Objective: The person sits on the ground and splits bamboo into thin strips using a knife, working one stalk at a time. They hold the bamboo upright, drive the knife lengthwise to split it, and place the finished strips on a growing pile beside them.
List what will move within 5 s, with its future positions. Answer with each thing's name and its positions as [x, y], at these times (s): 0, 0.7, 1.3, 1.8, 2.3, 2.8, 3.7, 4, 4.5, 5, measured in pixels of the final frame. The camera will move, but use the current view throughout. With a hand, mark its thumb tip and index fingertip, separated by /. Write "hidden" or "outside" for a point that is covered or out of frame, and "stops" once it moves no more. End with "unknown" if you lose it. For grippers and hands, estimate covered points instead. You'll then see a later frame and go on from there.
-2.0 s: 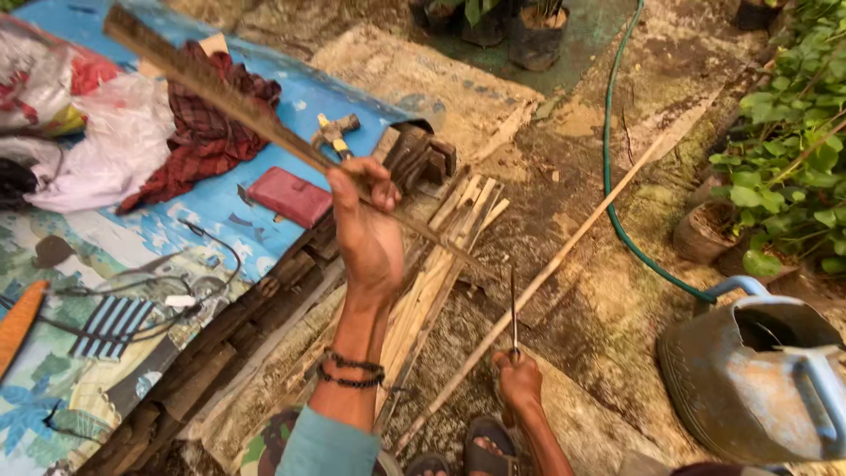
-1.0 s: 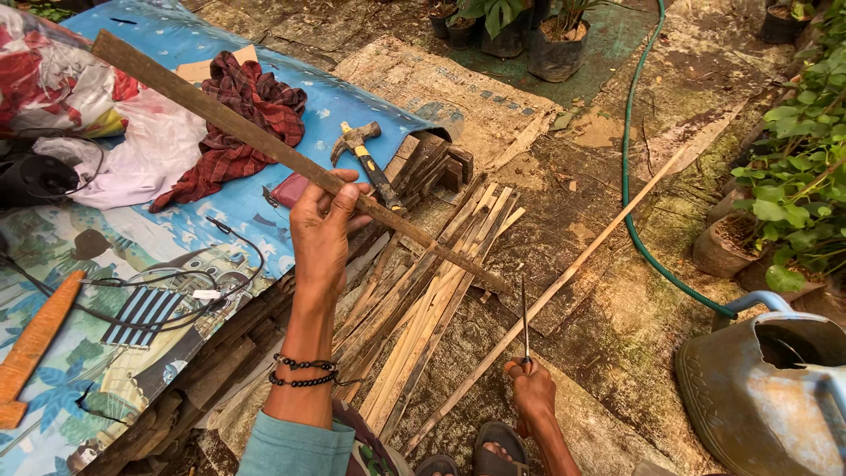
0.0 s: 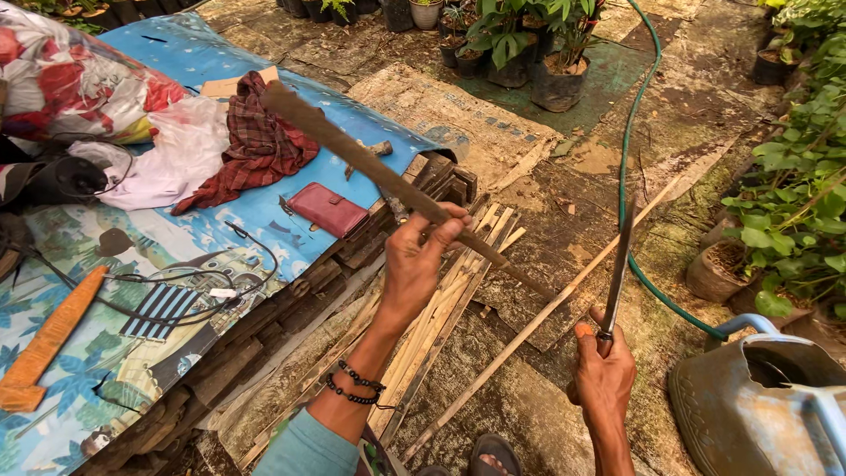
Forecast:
knife with wooden handle: [616, 284] [611, 266] [654, 265] [677, 219] [613, 186] [605, 175] [636, 57] [626, 89] [563, 140] [537, 156]
long bamboo slat: [423, 205] [493, 173] [570, 160] [552, 205] [555, 230] [556, 216] [602, 96] [596, 105] [580, 72] [551, 57]
left hand: [456, 223]/[465, 214] [504, 213]/[514, 207] [548, 197]/[558, 195] [534, 215]/[543, 219] [532, 232]/[551, 223] [535, 223]/[554, 217] unknown
right hand: [580, 327]/[594, 315] [577, 314]/[595, 295] [614, 324]/[640, 304] [613, 303]/[653, 273] [576, 280]/[611, 237] [574, 259]/[607, 215] [617, 123]/[625, 86] [608, 150]/[605, 142] [560, 169]/[563, 168] [541, 184]/[539, 186]

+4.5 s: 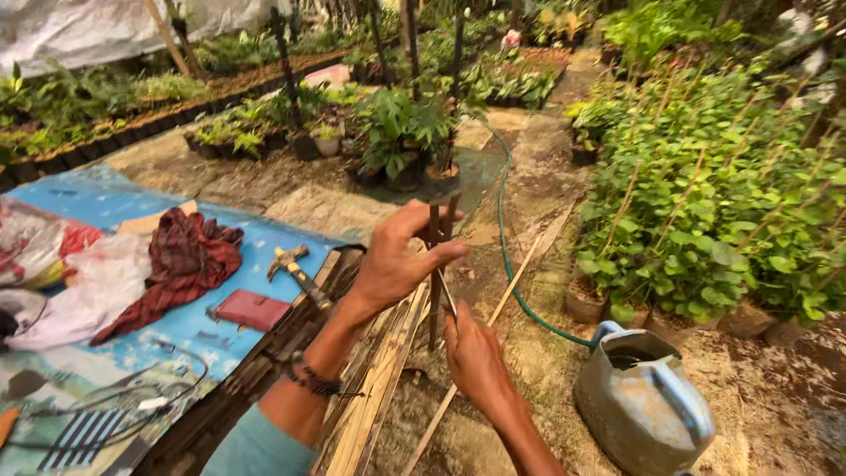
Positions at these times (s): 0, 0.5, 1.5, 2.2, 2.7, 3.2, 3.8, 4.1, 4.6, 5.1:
knife with wooden handle: [447, 294] [433, 298] [456, 352] [442, 414] [441, 438] outside outside outside [472, 464] [565, 460]
long bamboo slat: [436, 258] [413, 236] [422, 303] [417, 335] [399, 326] [211, 468] outside outside outside outside
left hand: [450, 235]/[446, 212] [432, 212]/[421, 192] [445, 267]/[436, 276] [439, 295]/[431, 299] [416, 305]/[417, 303] [251, 451]/[262, 438] outside outside outside outside
right hand: [450, 323]/[454, 320] [441, 326]/[441, 327] [477, 384]/[473, 383] [447, 469]/[438, 463] outside outside outside outside outside outside

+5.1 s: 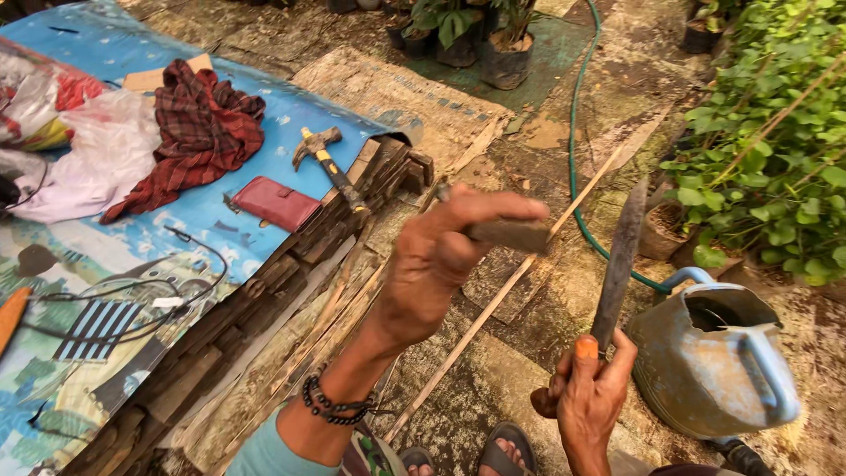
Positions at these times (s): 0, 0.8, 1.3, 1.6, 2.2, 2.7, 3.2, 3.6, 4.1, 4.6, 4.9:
knife with wooden handle: [613, 284] [660, 406] [637, 359] [577, 365] [556, 395] [551, 402] [550, 395] [546, 377] [531, 364] [553, 349] [530, 337]
long bamboo slat: [496, 231] [495, 325] [491, 305] [490, 309] [482, 318] [481, 322] [484, 322] [483, 316] [474, 303] [479, 293] [469, 280]
left hand: [464, 268]/[516, 222] [551, 422]/[566, 399] [563, 405]/[563, 389] [557, 406]/[563, 391] [541, 423]/[554, 405] [539, 426]/[553, 407] [546, 421]/[543, 420] [559, 416]/[549, 419] [552, 392]/[536, 393] [549, 376]/[557, 367] [549, 360]/[550, 349]
right hand: [584, 340]/[595, 329] [608, 467]/[590, 464] [610, 434]/[617, 410] [576, 429]/[595, 404] [559, 448]/[575, 421] [555, 457]/[572, 428] [558, 439]/[571, 416] [571, 444]/[569, 401] [561, 415]/[562, 378] [563, 394]/[567, 322] [574, 350]/[582, 289]

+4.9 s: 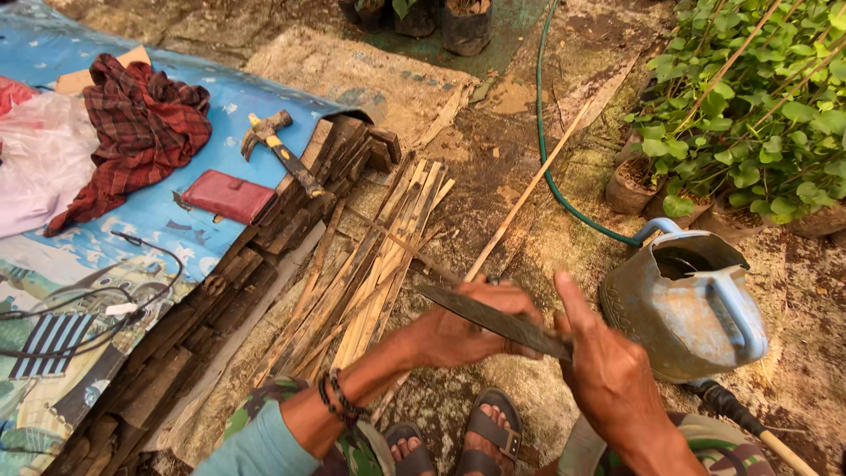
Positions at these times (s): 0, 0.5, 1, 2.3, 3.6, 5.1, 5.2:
knife with wooden handle: [513, 328] [595, 243] outside [704, 29] [451, 190] [437, 218] [445, 220]
long bamboo slat: [443, 272] [454, 208] [577, 2] [490, 15] [413, 121] [395, 137] [392, 135]
left hand: [534, 352]/[536, 337] [540, 228]/[541, 232] outside [489, 22]/[490, 20] [421, 20]/[417, 12] [411, 88]/[415, 92] [410, 88]/[417, 90]
right hand: [561, 335]/[564, 273] [559, 273]/[589, 200] outside [677, 11]/[647, 31] [463, 225]/[459, 200] [471, 255]/[463, 252] [486, 254]/[471, 240]

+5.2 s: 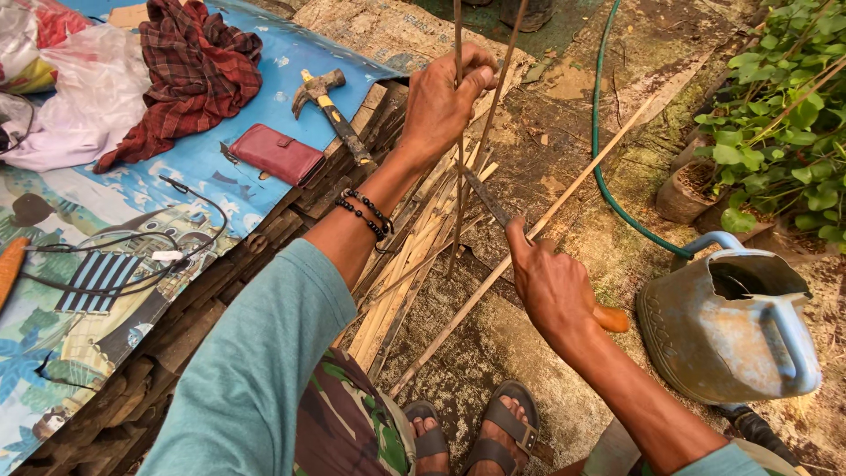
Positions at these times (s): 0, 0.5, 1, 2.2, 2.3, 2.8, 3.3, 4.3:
knife with wooden handle: [500, 216] [493, 223] [538, 179] [494, 264] [484, 279] [486, 259] [452, 305] [429, 317]
long bamboo slat: [460, 119] [485, 135] [424, 135] [452, 176] [445, 199] [404, 268] [448, 272] [431, 306]
thin bamboo sliver: hidden [533, 81] [475, 279] stops
left hand: [489, 69]/[495, 71] [505, 108]/[511, 106] [436, 112]/[449, 95] [413, 222]/[420, 231] [407, 241]/[419, 250] [388, 288]/[395, 275] [416, 315]/[423, 305] [407, 334]/[415, 326]
right hand: [539, 257]/[525, 240] [491, 234]/[493, 194] [537, 202]/[539, 169] [497, 279]/[492, 258] [487, 292]/[483, 280] [481, 273]/[476, 265] [466, 320]/[467, 299] [441, 336]/[438, 313]

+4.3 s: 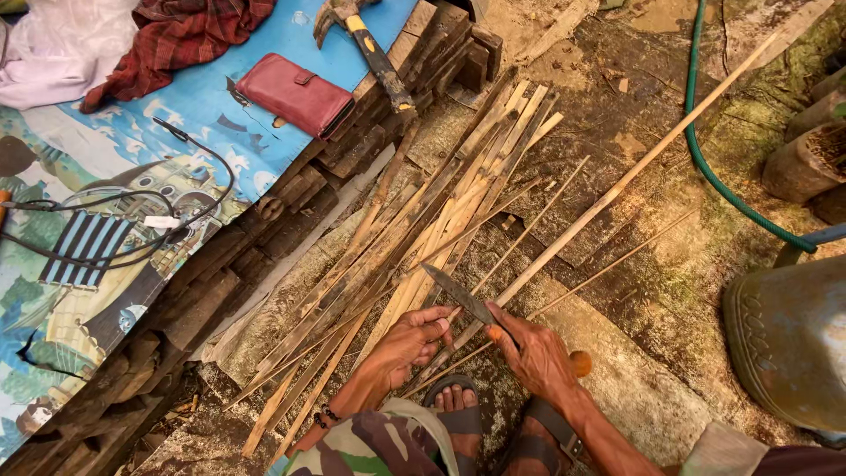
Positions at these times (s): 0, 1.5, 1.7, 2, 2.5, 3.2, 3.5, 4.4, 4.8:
knife with wooden handle: [473, 307] [514, 279] [535, 255] [558, 247] [533, 252] [503, 275] [555, 253] [655, 232] [477, 280]
long bamboo slat: [476, 291] [445, 319] [437, 322] [436, 322] [458, 291] [498, 267] [479, 289] [460, 300] [490, 259]
left hand: [445, 324]/[455, 313] [401, 357]/[415, 340] [391, 359]/[405, 344] [386, 360]/[399, 347] [448, 303]/[456, 300] [477, 286]/[489, 281] [459, 302]/[470, 289] [432, 316]/[447, 312] [461, 290]/[473, 286]
right hand: [488, 332]/[484, 302] [531, 299]/[531, 279] [550, 280]/[551, 265] [578, 264]/[579, 251] [551, 277]/[548, 264] [527, 291]/[526, 269] [559, 274]/[560, 259] [647, 246]/[647, 244] [497, 300]/[498, 276]

